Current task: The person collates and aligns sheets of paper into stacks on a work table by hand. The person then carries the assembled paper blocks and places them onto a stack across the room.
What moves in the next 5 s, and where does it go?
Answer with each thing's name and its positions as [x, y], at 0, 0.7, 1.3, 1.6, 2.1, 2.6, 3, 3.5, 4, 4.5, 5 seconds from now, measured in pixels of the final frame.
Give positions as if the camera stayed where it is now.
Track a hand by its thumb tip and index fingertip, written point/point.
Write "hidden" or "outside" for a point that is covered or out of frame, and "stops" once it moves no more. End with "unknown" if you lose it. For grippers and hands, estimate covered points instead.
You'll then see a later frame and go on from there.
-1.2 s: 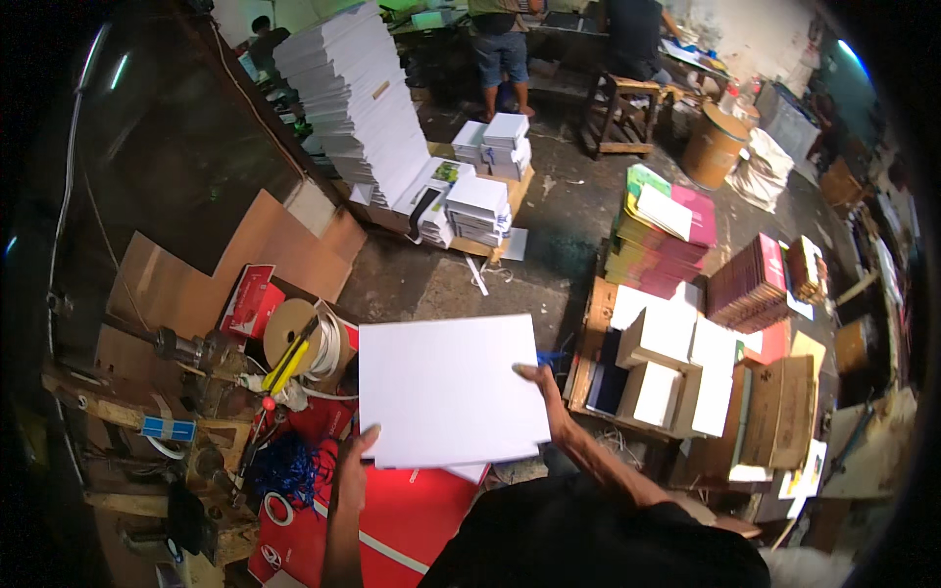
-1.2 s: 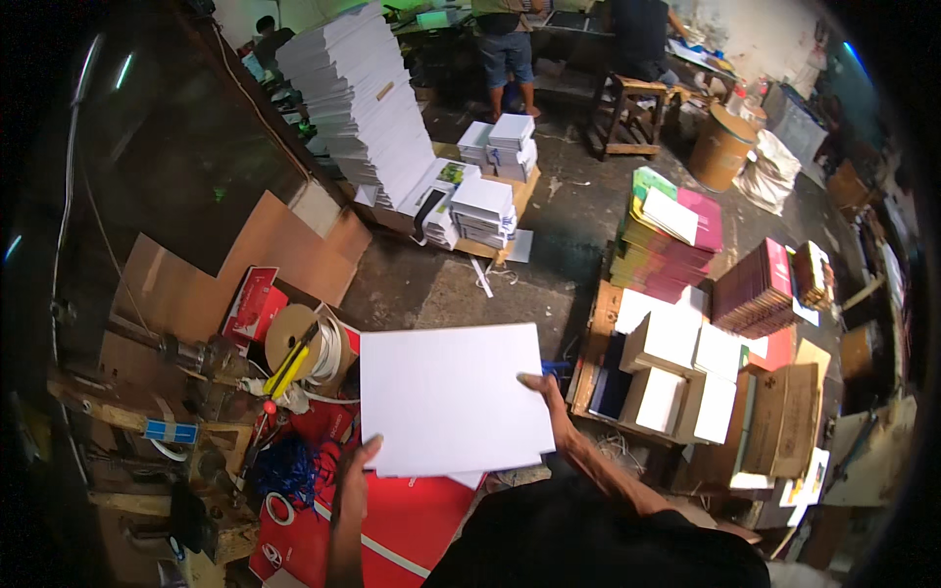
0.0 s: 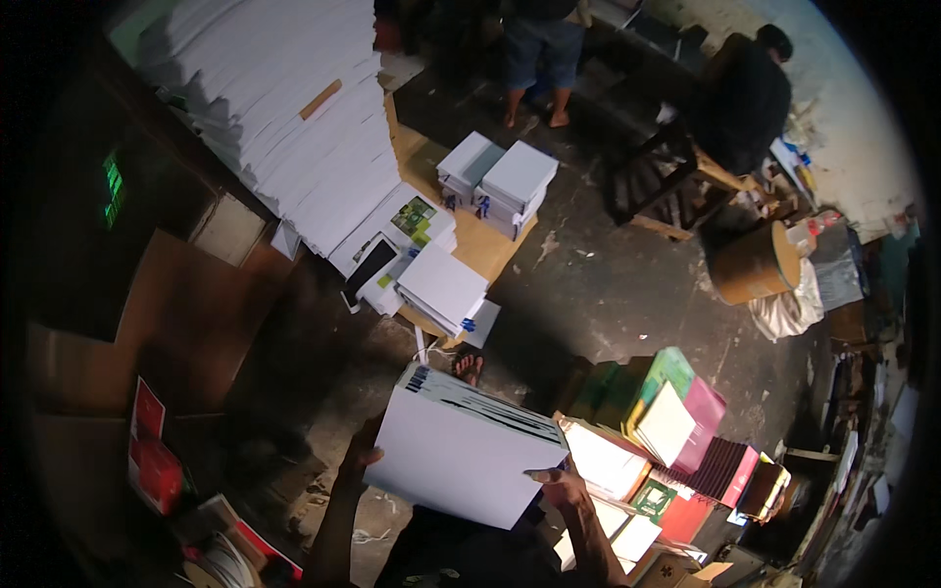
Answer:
bundle of white paper sheets: [463, 453] [405, 295] [416, 282] [436, 291] [436, 291] [436, 291] [436, 291] [436, 291] [436, 291] hidden hidden
left hand: [377, 449]/[391, 415] [334, 290]/[343, 293] [342, 287]/[355, 285] [346, 333]/[341, 329] [572, 284]/[576, 287] [638, 227]/[641, 226] [705, 228]/[705, 230] [806, 315]/[805, 318] [812, 416]/[810, 419] [810, 541]/[807, 546] unknown
right hand: [539, 471]/[537, 431] [449, 310]/[462, 300] [457, 302]/[466, 300] [526, 335]/[527, 342] [616, 363]/[603, 366] [760, 251]/[755, 254] [779, 325]/[774, 332] [717, 377]/[703, 381] [809, 481]/[803, 485] [749, 480]/[747, 471] outside

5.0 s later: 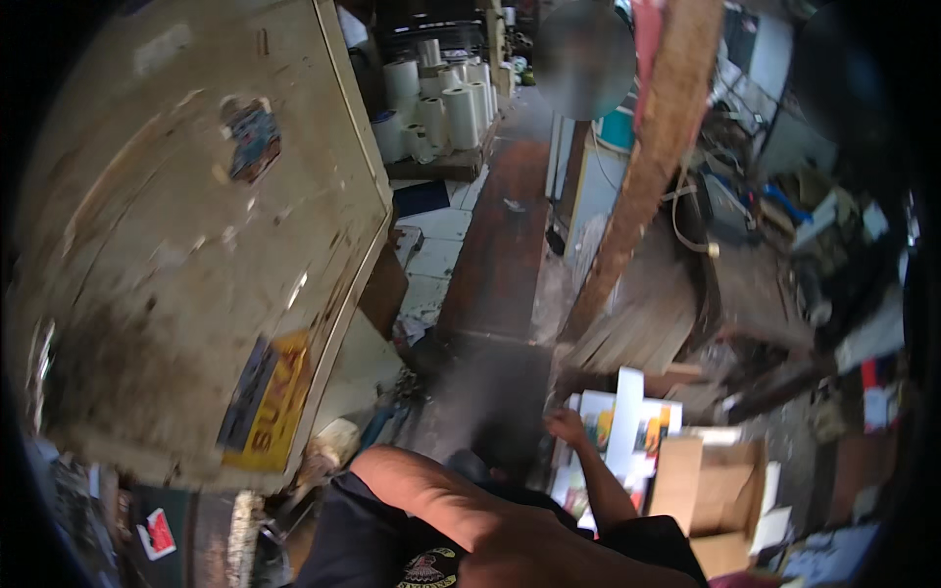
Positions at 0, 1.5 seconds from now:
left hand: [467, 570]/[679, 495] [476, 22]/[471, 18]
right hand: [544, 417]/[550, 426] [489, 111]/[491, 118]

